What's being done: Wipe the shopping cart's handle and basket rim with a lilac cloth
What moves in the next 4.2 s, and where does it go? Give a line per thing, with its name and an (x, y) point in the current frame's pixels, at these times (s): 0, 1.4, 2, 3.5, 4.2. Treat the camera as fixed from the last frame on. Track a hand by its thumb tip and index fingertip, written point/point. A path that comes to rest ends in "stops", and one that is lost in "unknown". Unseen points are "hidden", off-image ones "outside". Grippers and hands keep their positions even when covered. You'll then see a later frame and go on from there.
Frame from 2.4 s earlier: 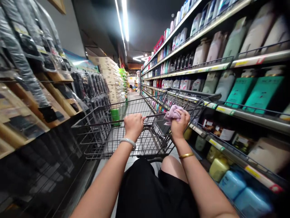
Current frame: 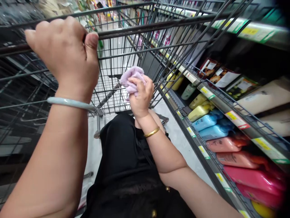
lilac cloth: (132, 80) (136, 82) (145, 80) (140, 79) (125, 86)
wire shopping cart: (116, 64) (110, 64) (110, 65) (110, 63) (109, 63)
left hand: (101, 34)/(87, 34) (98, 36)/(92, 45) (98, 33)/(92, 45) (97, 34)/(96, 43) (96, 33)/(96, 44)
right hand: (141, 84)/(139, 76) (138, 87)/(136, 81) (145, 85)/(143, 78) (139, 84)/(139, 76) (131, 92)/(128, 84)

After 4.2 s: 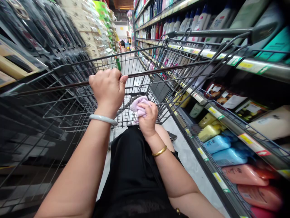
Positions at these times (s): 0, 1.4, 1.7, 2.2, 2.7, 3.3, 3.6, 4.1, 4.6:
lilac cloth: (140, 105) (141, 108) (145, 106) (144, 104) (143, 105) (146, 96) (138, 104) (139, 103) (141, 102)
right hand: (144, 110)/(142, 104) (145, 110)/(143, 105) (148, 108)/(147, 104) (148, 109)/(146, 103) (148, 108)/(146, 102) (147, 100)/(146, 94) (142, 107)/(139, 101) (141, 108)/(138, 102) (142, 107)/(140, 100)

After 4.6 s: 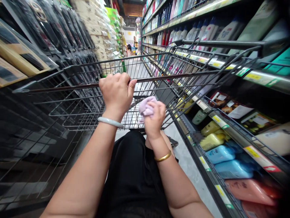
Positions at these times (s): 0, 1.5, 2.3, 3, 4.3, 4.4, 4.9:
lilac cloth: (147, 107) (141, 111) (131, 119) (128, 126) (138, 116) (144, 112) (153, 110)
right hand: (148, 111)/(146, 104) (146, 114)/(141, 110) (135, 120)/(129, 116) (132, 124)/(127, 121) (144, 117)/(138, 113) (148, 115)/(144, 110) (155, 113)/(152, 107)

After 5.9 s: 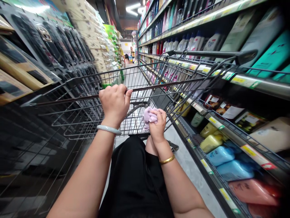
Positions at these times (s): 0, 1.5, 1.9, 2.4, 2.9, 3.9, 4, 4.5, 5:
lilac cloth: (150, 116) (148, 116) (151, 116) (154, 115) (151, 116) (149, 116) (143, 118) (149, 115) (154, 112)
right hand: (151, 119)/(149, 113) (150, 120)/(148, 114) (152, 118)/(151, 112) (156, 118)/(154, 109) (154, 119)/(152, 109) (152, 119)/(149, 110) (148, 121)/(144, 112) (152, 118)/(149, 109) (156, 116)/(155, 107)

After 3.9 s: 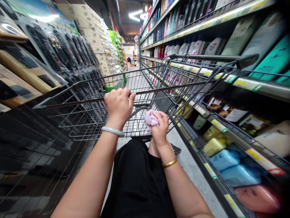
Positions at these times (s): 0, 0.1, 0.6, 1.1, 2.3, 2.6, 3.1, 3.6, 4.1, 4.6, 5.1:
lilac cloth: (152, 119) (146, 120) (152, 118) (157, 115) (147, 119) (149, 118) (147, 119) (151, 118) stops
right hand: (155, 121)/(152, 112) (151, 123)/(147, 114) (155, 121)/(152, 112) (159, 119)/(158, 109) (150, 122)/(147, 114) (152, 121)/(150, 113) (149, 123)/(147, 115) (153, 121)/(152, 113) stops

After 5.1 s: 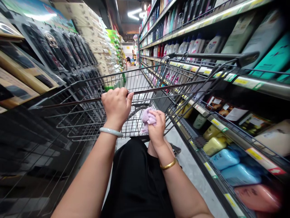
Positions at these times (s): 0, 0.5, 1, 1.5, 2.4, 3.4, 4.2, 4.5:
lilac cloth: (149, 117) (149, 118) (149, 118) (148, 119) (147, 114) (147, 106) (142, 108) (140, 104)
wire shopping cart: (137, 108) (137, 108) (137, 108) (137, 107) (137, 107) (124, 109) (121, 110) (121, 110)
left hand: (133, 94)/(128, 96) (134, 94)/(128, 96) (133, 93)/(128, 96) (133, 94)/(128, 95) (133, 94)/(128, 96) (134, 94)/(130, 96) (141, 107)/(136, 91) (152, 117)/(133, 89)
right hand: (151, 121)/(149, 112) (151, 121)/(150, 113) (151, 121)/(150, 113) (151, 122)/(150, 113) (150, 117)/(148, 109) (149, 108)/(147, 99) unknown

